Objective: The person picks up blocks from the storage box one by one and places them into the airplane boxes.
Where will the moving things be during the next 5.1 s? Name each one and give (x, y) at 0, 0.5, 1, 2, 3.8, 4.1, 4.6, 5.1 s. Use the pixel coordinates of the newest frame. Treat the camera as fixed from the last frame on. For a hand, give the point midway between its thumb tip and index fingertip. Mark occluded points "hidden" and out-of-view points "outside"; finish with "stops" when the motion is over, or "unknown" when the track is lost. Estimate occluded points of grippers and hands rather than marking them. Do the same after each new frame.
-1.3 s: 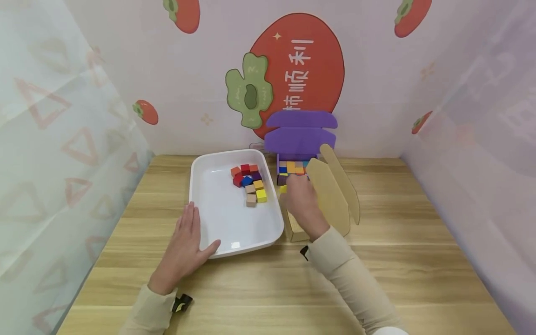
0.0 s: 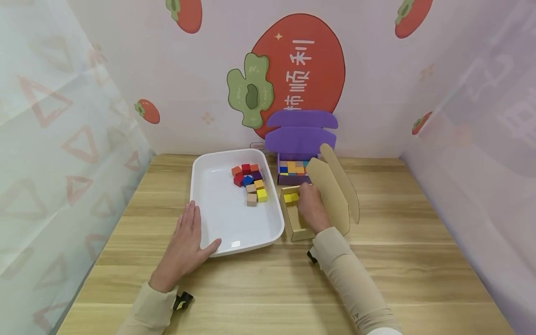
right hand: (302, 201) (277, 192) (248, 195) (263, 190) (308, 201) (308, 199) (285, 189) (254, 191)

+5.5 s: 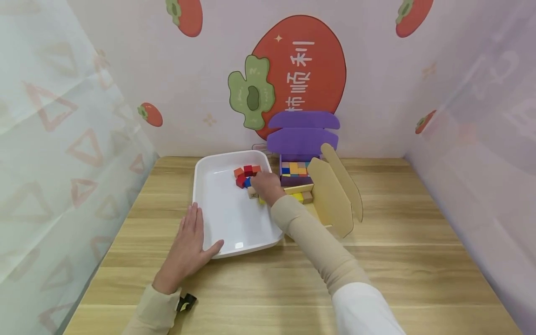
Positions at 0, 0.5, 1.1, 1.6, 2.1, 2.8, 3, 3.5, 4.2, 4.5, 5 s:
yellow block: (261, 200) (268, 183) (297, 205) (292, 206) stops
light orange block: (262, 186) (262, 186) (262, 186) (262, 186) (262, 186) (262, 186) hidden hidden hidden (267, 177) (295, 192)
right hand: (261, 191) (272, 183) (304, 204) (297, 211) (298, 207) (262, 176) (258, 178) (254, 180) (257, 177) (268, 178) (296, 197)

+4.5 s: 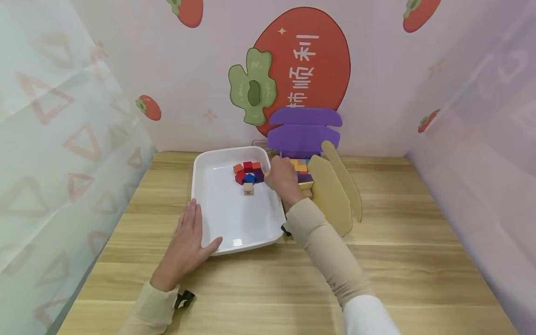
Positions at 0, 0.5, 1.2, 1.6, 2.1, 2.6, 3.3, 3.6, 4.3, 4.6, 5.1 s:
light orange block: (267, 174) (296, 189) (300, 201) (300, 201) hidden hidden (302, 203) stops
plain wooden block: (248, 188) (248, 188) (248, 188) (248, 188) (248, 188) (248, 188) (250, 189) (254, 185) (297, 193) (308, 196) hidden
right hand: (269, 175) (297, 194) (301, 202) (303, 204) (261, 185) (249, 187) (247, 187) (252, 181) (301, 198) (312, 201) (314, 202)

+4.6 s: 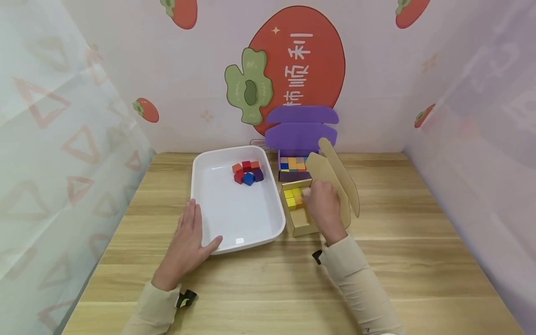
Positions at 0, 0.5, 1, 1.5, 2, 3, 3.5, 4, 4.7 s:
blue block: (249, 179) (249, 179) (249, 179) (249, 179) (249, 179) (255, 176) (258, 174) (295, 187) (295, 208)
right hand: (310, 198) (312, 199) (308, 201) (299, 196) (256, 175) (248, 175) (262, 173) (299, 190) (299, 204)

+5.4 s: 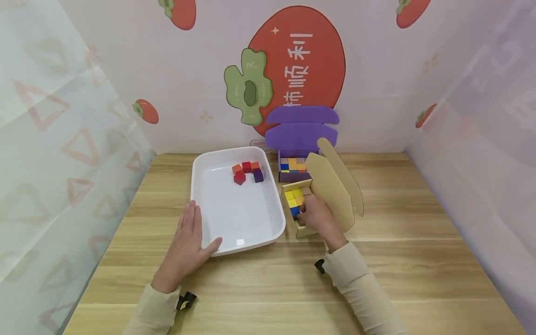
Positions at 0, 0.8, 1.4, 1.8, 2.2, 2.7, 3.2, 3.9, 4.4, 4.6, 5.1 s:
red block: (240, 178) (240, 178) (238, 177) (245, 172) (282, 180) (304, 211) (299, 218) stops
right hand: (300, 217) (246, 178) (241, 176) (248, 172) (286, 184) (307, 213) (302, 220) (302, 218) (273, 182) (260, 174) (253, 170)

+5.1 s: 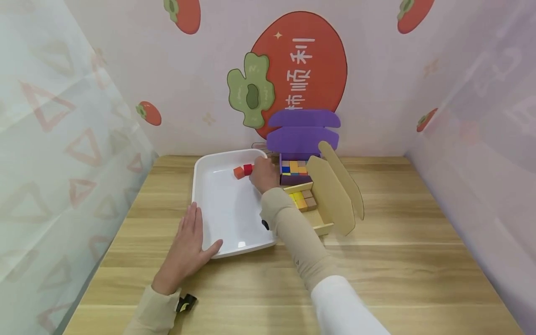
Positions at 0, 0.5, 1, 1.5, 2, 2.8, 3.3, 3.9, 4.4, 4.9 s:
dark purple block: (258, 176) (256, 175) (255, 173) (277, 182) (304, 201) (305, 212) hidden hidden (306, 213) (306, 213)
right hand: (254, 173) (255, 173) (256, 171) (281, 185) (305, 208) (306, 215) (300, 204) (255, 171) unknown

